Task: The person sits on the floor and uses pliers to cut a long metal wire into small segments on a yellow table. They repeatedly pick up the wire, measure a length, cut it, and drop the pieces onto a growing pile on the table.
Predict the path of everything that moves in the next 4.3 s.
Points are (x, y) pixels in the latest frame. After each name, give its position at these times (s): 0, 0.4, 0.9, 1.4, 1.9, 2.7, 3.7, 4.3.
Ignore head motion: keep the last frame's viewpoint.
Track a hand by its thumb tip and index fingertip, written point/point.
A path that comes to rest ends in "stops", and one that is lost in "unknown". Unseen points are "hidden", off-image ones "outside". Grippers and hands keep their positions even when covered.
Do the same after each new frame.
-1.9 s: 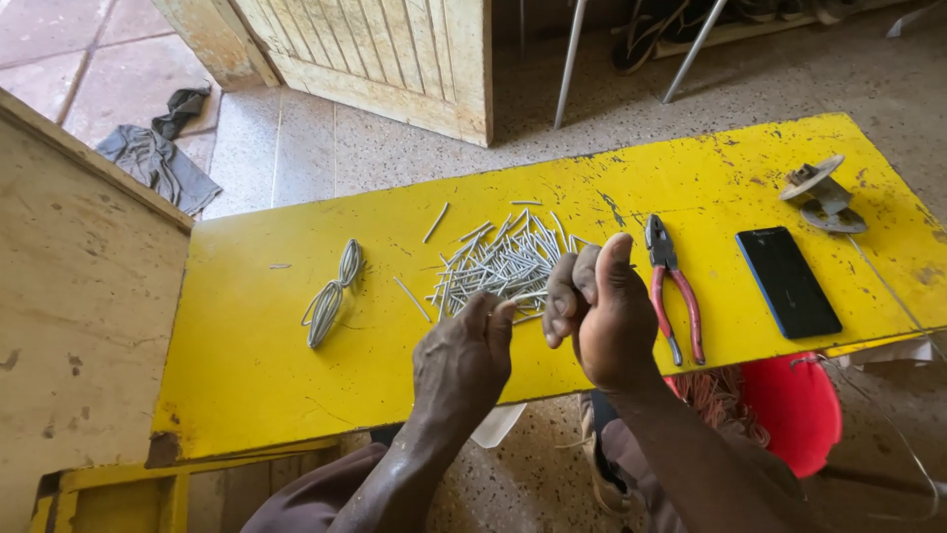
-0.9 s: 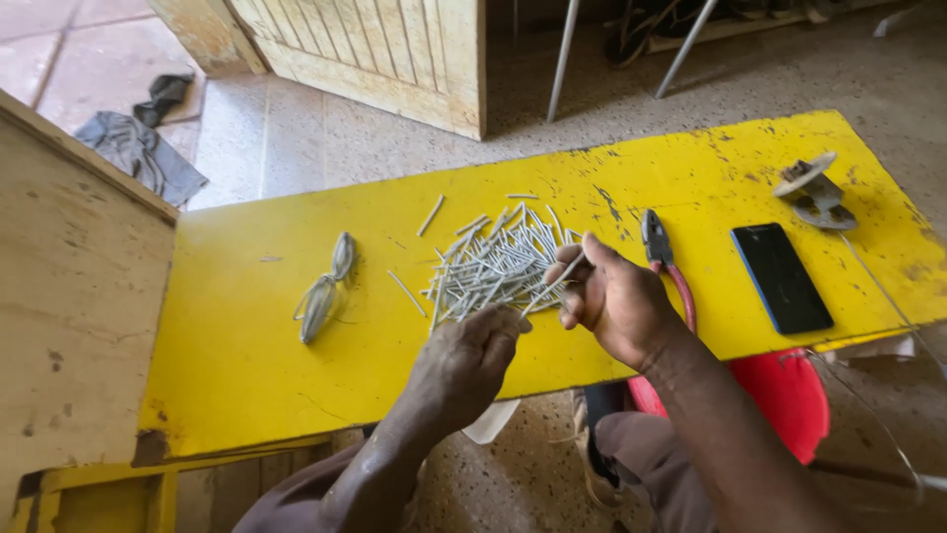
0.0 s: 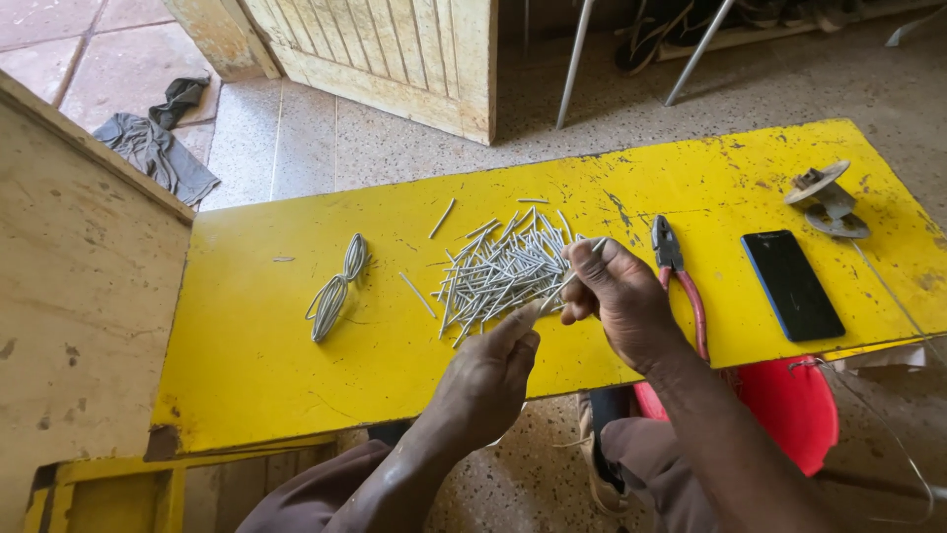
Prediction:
left hand: (533, 335)/(540, 301) (528, 338)/(536, 310) (518, 343)/(535, 319) (523, 339)/(532, 307) (521, 346)/(547, 345) (530, 352)/(540, 365) (510, 340)/(525, 341) (510, 341)/(524, 337)
right hand: (580, 249)/(562, 254) (546, 287)/(563, 274) (539, 290)/(553, 276) (525, 304)/(531, 279) (599, 245)/(580, 282) (615, 245)/(613, 235) (618, 239)/(610, 232) (645, 229)/(621, 227)

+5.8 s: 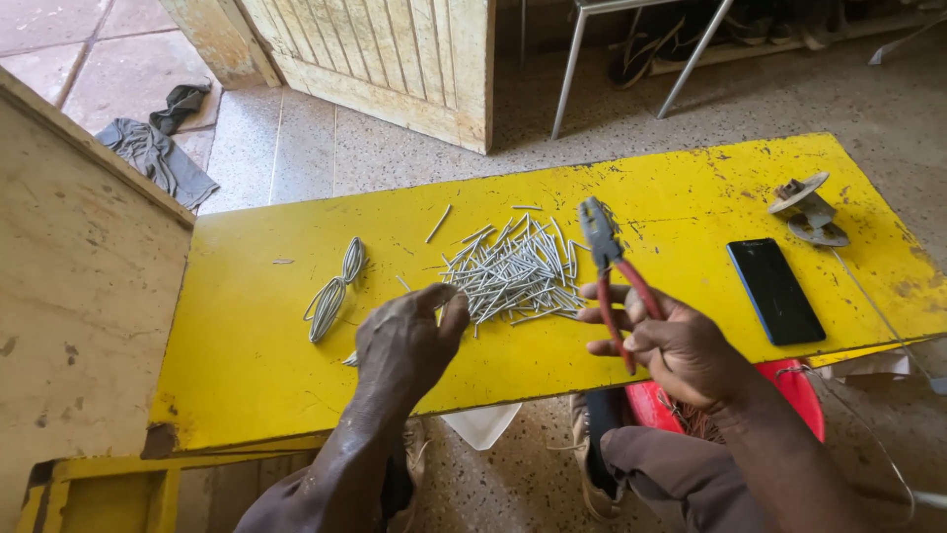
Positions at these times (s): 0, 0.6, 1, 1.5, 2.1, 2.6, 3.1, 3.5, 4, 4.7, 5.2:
red-handled pliers: (614, 274) (529, 298) (509, 301) (508, 300) (502, 299) (522, 295) (521, 302) (518, 300) (524, 309) (508, 306) (502, 305)
long folded metal wire: (440, 308) (446, 294) (441, 294) (440, 294) (437, 294) (451, 288) (454, 292) (459, 295) (456, 286) (470, 281) (461, 285)
left hand: (460, 292)/(461, 294) (459, 286)/(452, 296) (452, 289)/(448, 297) (452, 285)/(446, 304) (448, 285)/(442, 305) (459, 280)/(452, 294) (462, 287)/(458, 298) (453, 297)/(465, 300) (444, 296)/(459, 280) (476, 279)/(480, 278) (471, 281)/(478, 289)
right hand: (627, 344)/(640, 322) (558, 361)/(553, 339) (547, 361)/(535, 347) (553, 353)/(539, 342) (543, 353)/(527, 329) (509, 321)/(531, 341) (520, 327)/(526, 350) (525, 321)/(512, 355) (530, 332)/(522, 334) (509, 338)/(509, 333) (498, 341)/(503, 341)

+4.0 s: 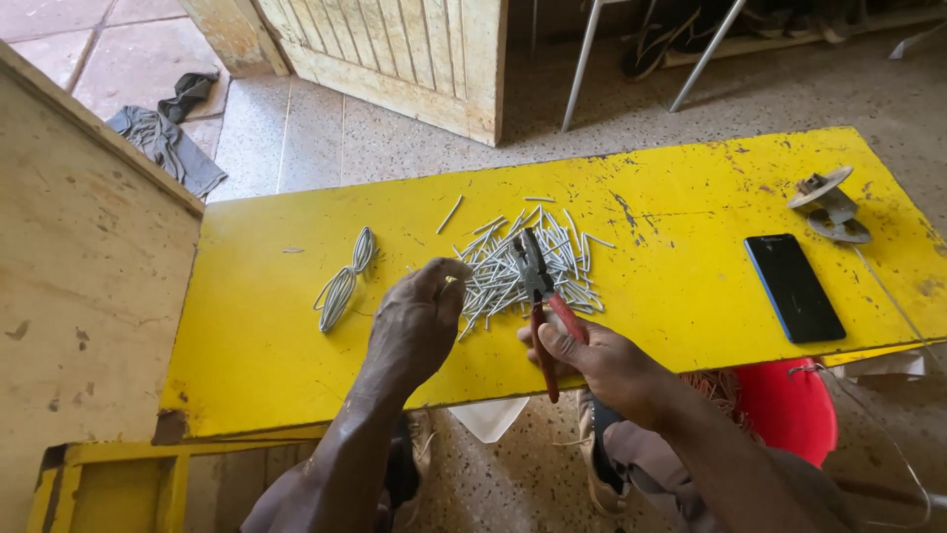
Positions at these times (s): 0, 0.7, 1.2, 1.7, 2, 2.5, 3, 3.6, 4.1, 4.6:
red-handled pliers: (543, 299) (524, 298) (516, 299) (515, 295) (518, 297) (519, 297) (522, 302) (526, 297) (512, 303) (530, 298)
long folded metal wire: (465, 277) (479, 272) (470, 276) (466, 273) (460, 278) (453, 275) (453, 275) (457, 269) (453, 254) (420, 264)
left hand: (453, 286)/(468, 271) (486, 270)/(489, 269) (480, 272)/(487, 280) (474, 267)/(481, 264) (477, 262)/(487, 260) (456, 275)/(474, 262) (464, 278)/(470, 239) (453, 272)/(463, 276) (442, 254)/(452, 265) (461, 272)/(451, 272)
right hand: (539, 325)/(530, 326) (519, 330)/(518, 325) (508, 333)/(511, 333) (500, 312)/(522, 345) (497, 320)/(515, 358) (511, 336)/(509, 340) (530, 338)/(527, 335) (526, 326)/(530, 325) (516, 331)/(513, 343) (520, 332)/(520, 330)

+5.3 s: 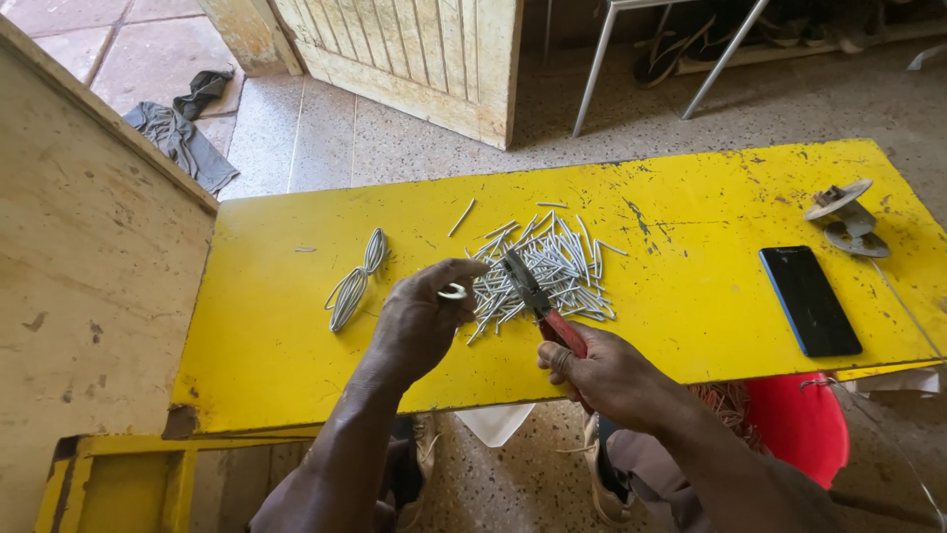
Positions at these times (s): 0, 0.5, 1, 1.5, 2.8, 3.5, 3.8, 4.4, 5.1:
red-handled pliers: (545, 312) (544, 309) (546, 300) (536, 306) (537, 319) (530, 311) (524, 310) (530, 318) (523, 309)
long folded metal wire: (453, 292) (471, 294) (471, 293) (472, 293) (465, 286) (461, 293) (440, 281) (442, 274) (440, 271)
left hand: (466, 294)/(482, 271) (469, 283)/(496, 263) (470, 288)/(495, 263) (472, 267)/(479, 271) (471, 263)/(487, 275) (467, 265)/(477, 263) (452, 252)/(476, 265) (481, 271)/(471, 298) (479, 278)/(493, 285)
right hand: (545, 343)/(540, 345) (540, 340)/(540, 342) (553, 328)/(559, 329) (539, 336)/(545, 338) (534, 356)/(529, 351) (537, 338)/(551, 352) (520, 341)/(546, 368) (522, 348)/(530, 368) (520, 340)/(528, 334)

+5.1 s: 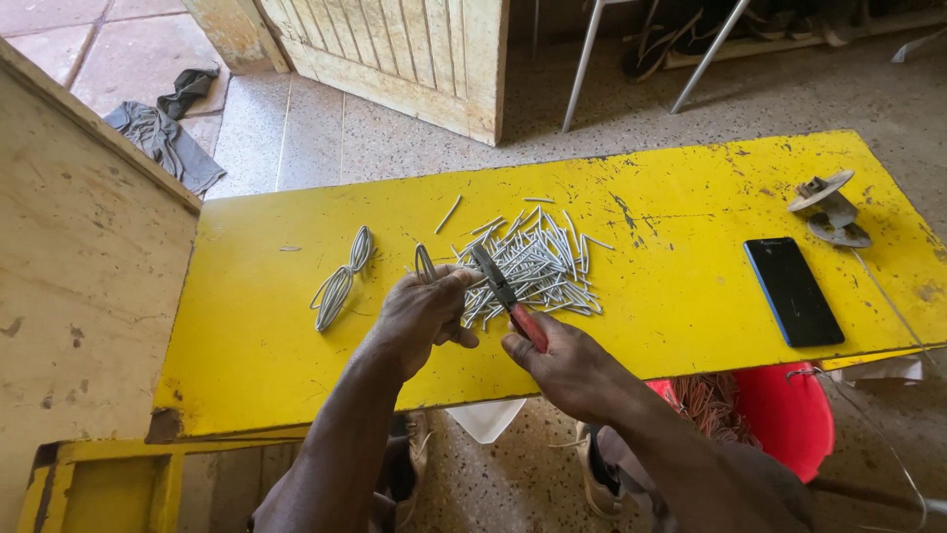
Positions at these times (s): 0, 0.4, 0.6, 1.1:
red-handled pliers: (512, 305) (505, 304) (507, 306) (524, 288)
left hand: (467, 274)/(482, 281) (461, 272)/(476, 279) (462, 275)/(476, 280) (468, 259)/(489, 255)
right hand: (509, 336)/(517, 330) (494, 330)/(511, 341) (496, 327)/(513, 347) (511, 306)/(505, 340)

